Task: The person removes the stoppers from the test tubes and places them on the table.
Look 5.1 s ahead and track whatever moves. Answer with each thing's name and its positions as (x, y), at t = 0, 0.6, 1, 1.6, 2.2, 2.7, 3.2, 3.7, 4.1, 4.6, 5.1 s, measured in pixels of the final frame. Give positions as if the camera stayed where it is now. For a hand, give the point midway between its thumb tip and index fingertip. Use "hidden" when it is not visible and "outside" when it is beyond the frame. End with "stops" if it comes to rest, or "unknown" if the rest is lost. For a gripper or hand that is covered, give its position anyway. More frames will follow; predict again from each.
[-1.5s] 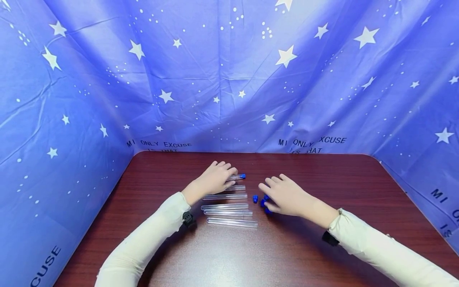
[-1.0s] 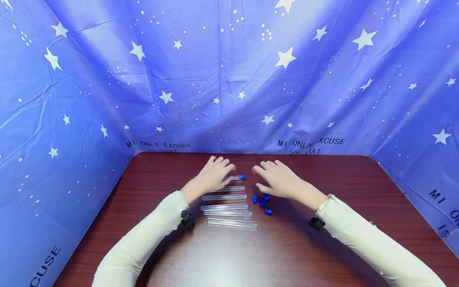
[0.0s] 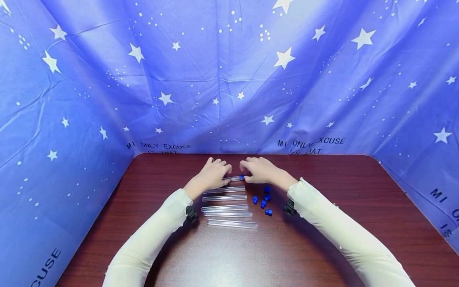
clear test tube: (224, 179) (223, 180) (224, 180) (224, 178) (226, 161) (229, 152) (229, 151) (229, 153) stops
blue stopper: (242, 178) (242, 177) (242, 178) (243, 176) (248, 159) (257, 151) (257, 151) (259, 154) (259, 157) stops
left hand: (234, 178) (232, 181) (232, 181) (232, 179) (235, 161) (240, 153) (248, 152) (250, 154) (250, 154) stops
right hand: (251, 176) (251, 179) (251, 180) (251, 178) (255, 161) (262, 153) (263, 153) (266, 156) (265, 161) (266, 163) (267, 165)

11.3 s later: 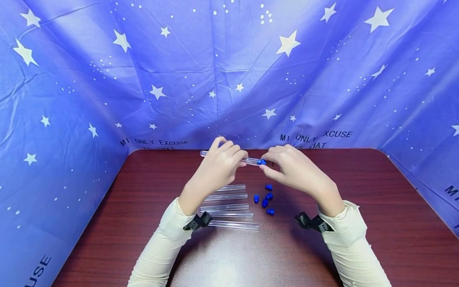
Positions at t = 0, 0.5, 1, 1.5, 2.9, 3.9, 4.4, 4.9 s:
clear test tube: (231, 158) (231, 158) (231, 158) (231, 158) (232, 173) (231, 226) (231, 225) hidden
blue stopper: (262, 162) (262, 162) (262, 162) (263, 162) (265, 152) (266, 214) (269, 211) hidden
left hand: (251, 159) (251, 159) (251, 160) (252, 158) (254, 176) (252, 231) (250, 234) unknown
right hand: (269, 166) (269, 166) (269, 166) (269, 165) (275, 159) (276, 216) (279, 221) unknown

